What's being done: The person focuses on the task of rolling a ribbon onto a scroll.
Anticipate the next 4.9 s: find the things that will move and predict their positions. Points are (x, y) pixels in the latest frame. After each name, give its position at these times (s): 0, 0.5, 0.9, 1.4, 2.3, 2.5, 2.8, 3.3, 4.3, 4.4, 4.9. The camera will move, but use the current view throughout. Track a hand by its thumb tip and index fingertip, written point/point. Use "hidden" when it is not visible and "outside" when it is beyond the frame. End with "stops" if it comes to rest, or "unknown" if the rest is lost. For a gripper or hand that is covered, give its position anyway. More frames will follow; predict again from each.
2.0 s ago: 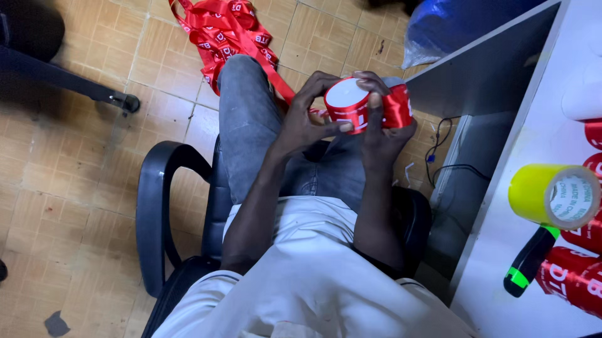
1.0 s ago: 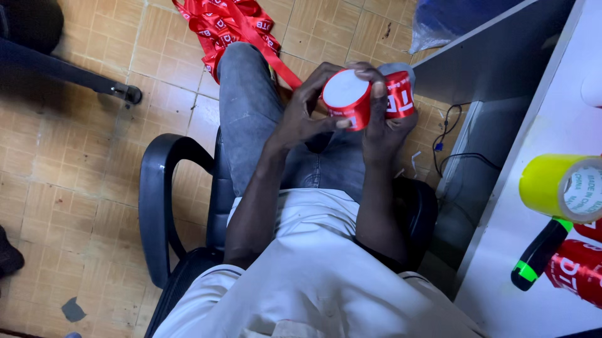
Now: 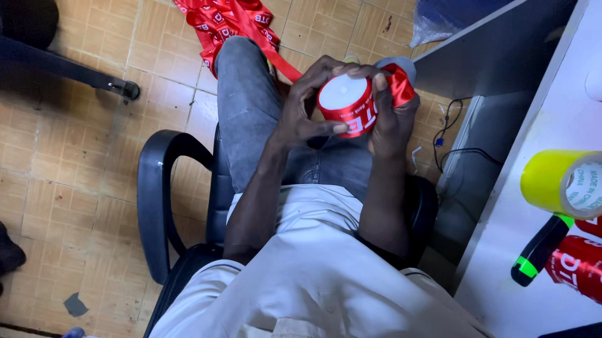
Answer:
red printed ribbon roll with white core: (347, 103) (346, 105) (343, 89) (344, 91) (338, 91) (338, 98) (345, 90) (348, 91) (339, 104) (346, 97) (343, 110)
left hand: (346, 129)/(349, 68) (348, 125)/(347, 84) (354, 112)/(346, 75) (360, 112)/(351, 74) (359, 105)/(346, 66) (350, 112)/(344, 70) (351, 113)/(353, 65) (353, 114)/(353, 73) (348, 131)/(351, 75) (356, 126)/(355, 66) (342, 136)/(352, 89)
right hand: (375, 79)/(352, 79) (377, 79)/(354, 76) (368, 81)/(359, 74) (366, 85)/(356, 78) (374, 91)/(357, 77) (366, 90)/(349, 81) (372, 84)/(358, 75) (374, 77)/(367, 69) (370, 86)/(348, 79) (374, 82)/(356, 76) (370, 87)/(348, 87)

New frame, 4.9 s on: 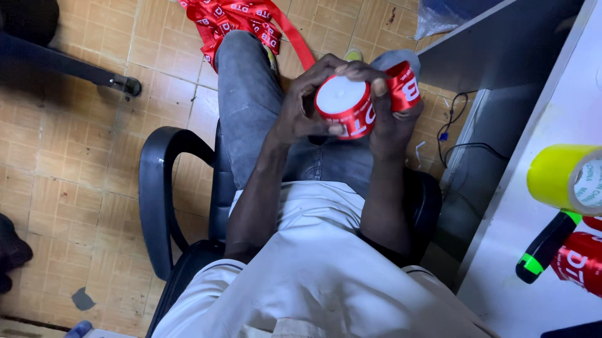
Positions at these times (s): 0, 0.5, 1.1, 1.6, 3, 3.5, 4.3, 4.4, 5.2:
red printed ribbon roll with white core: (344, 105) (345, 104) (348, 107) (347, 107) (343, 85) (341, 83) (326, 72) (317, 65) (317, 65)
left hand: (343, 132)/(353, 83) (347, 133)/(355, 73) (349, 139)/(351, 91) (351, 131)/(354, 77) (360, 102)/(353, 72) (363, 105)/(356, 62) (342, 91)/(332, 59) (338, 82)/(318, 53) (337, 75)/(314, 51)
right hand: (372, 82)/(349, 82) (371, 81)/(357, 79) (373, 86)/(350, 86) (375, 81)/(354, 82) (367, 77)/(364, 61) (366, 77)/(355, 68) (402, 72)/(348, 67) (374, 73)/(356, 93) (386, 72)/(364, 71)

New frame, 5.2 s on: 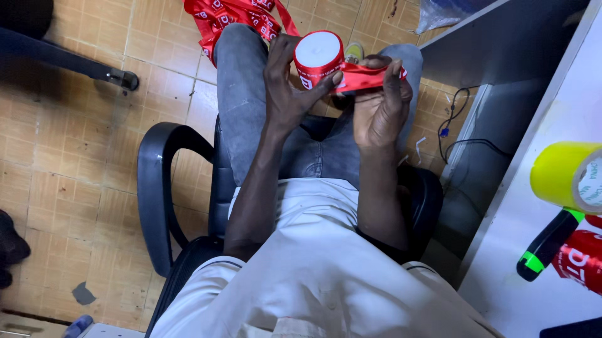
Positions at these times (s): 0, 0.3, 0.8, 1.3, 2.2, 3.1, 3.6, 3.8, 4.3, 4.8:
red printed ribbon roll with white core: (319, 59) (293, 51) (287, 54) (298, 68) (295, 67) (316, 66) (331, 67) (338, 75) (339, 87) (336, 83)
left hand: (340, 70)/(316, 45) (312, 64)/(288, 33) (285, 66)/(277, 34) (293, 83)/(295, 47) (289, 81)/(292, 50) (320, 79)/(316, 46) (347, 83)/(337, 46) (351, 92)/(340, 46) (338, 106)/(348, 63) (344, 92)/(342, 58)
right hand: (390, 67)/(368, 66) (431, 61)/(412, 50) (378, 56)/(353, 71) (334, 89)/(321, 62) (368, 79)/(363, 79) (345, 89)/(342, 67) (357, 71)/(355, 43) (365, 74)/(363, 49) (368, 69)/(349, 62) (365, 83)/(354, 72)

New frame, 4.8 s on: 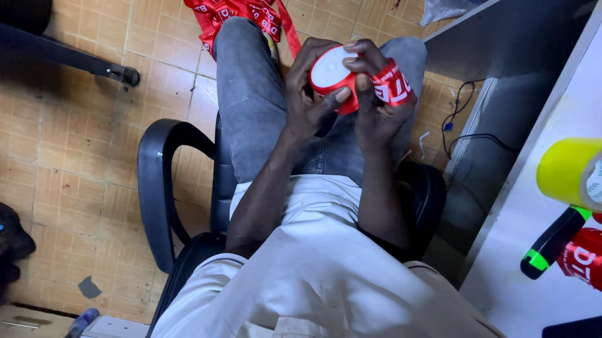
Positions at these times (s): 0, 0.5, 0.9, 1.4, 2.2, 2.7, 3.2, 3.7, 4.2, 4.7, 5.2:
red printed ribbon roll with white core: (336, 78) (339, 72) (347, 76) (355, 71) (342, 90) (340, 85) (346, 84) (343, 86) (345, 87) stops
left hand: (344, 88)/(342, 52) (356, 87)/(347, 50) (355, 93)/(356, 58) (362, 94)/(361, 56) (346, 115)/(353, 68) (348, 105)/(348, 62) (356, 98)/(352, 61) (349, 101)/(349, 65) (354, 102)/(350, 63) (350, 109)/(355, 64) (355, 107)/(355, 66)
right hand: (366, 78)/(354, 67) (366, 75)/(393, 59) (377, 63)/(365, 61) (385, 60)/(370, 48) (370, 72)/(348, 70) (366, 70)/(349, 66) (373, 66)/(358, 60) (374, 64)/(356, 56) (374, 66)/(357, 60) (375, 67)/(353, 63) (383, 66)/(364, 55)

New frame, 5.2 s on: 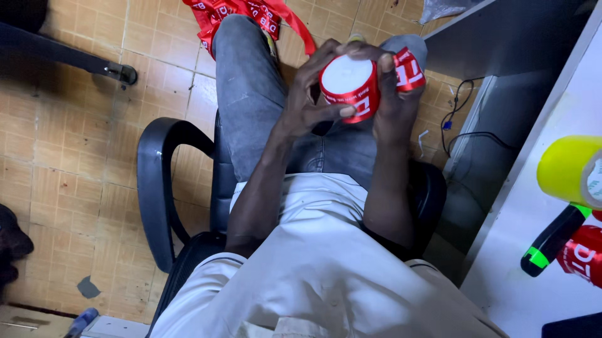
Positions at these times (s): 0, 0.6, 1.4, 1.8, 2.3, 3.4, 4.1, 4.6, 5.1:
red printed ribbon roll with white core: (350, 86) (351, 82) (349, 77) (345, 78) (343, 97) (342, 92) (352, 86) (345, 85) (348, 94)
left hand: (357, 105)/(356, 64) (358, 106)/(363, 64) (371, 95)/(355, 56) (363, 95)/(351, 52) (342, 119)/(354, 67) (353, 113)/(355, 62) (350, 116)/(362, 67) (349, 112)/(357, 65) (345, 120)/(357, 71)
right hand: (385, 63)/(366, 53) (377, 67)/(358, 68) (385, 71)/(364, 63) (374, 72)/(377, 58) (373, 70)/(353, 70) (372, 69)/(353, 67) (376, 67)/(358, 69) (371, 68)/(351, 69) (378, 70)/(355, 69)

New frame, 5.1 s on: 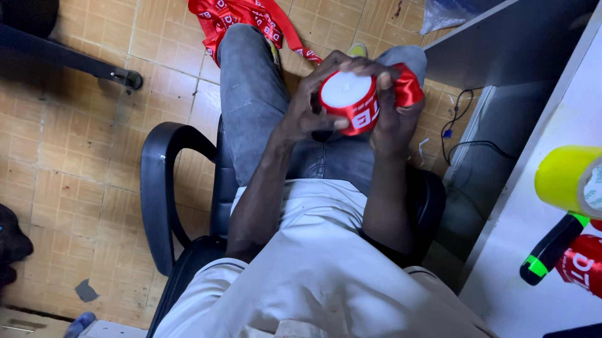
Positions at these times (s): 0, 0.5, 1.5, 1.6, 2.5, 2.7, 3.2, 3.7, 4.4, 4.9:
red printed ribbon roll with white core: (349, 100) (354, 105) (348, 95) (347, 104) (353, 86) (352, 92) (340, 93) (347, 83) (349, 89) (358, 55)
left hand: (346, 126)/(358, 79) (352, 130)/(363, 82) (358, 110)/(357, 71) (348, 124)/(356, 79) (370, 104)/(365, 67) (369, 111)/(361, 70) (353, 111)/(351, 70) (364, 102)/(355, 64) (372, 108)/(360, 61) (382, 86)/(364, 30)
right hand: (379, 78)/(356, 76) (384, 77)/(373, 74) (380, 79)/(358, 74) (381, 86)/(354, 86) (388, 88)/(366, 69) (379, 92)/(361, 78) (370, 85)/(369, 67) (372, 81)/(361, 66) (382, 83)/(367, 63) (393, 53)/(378, 35)

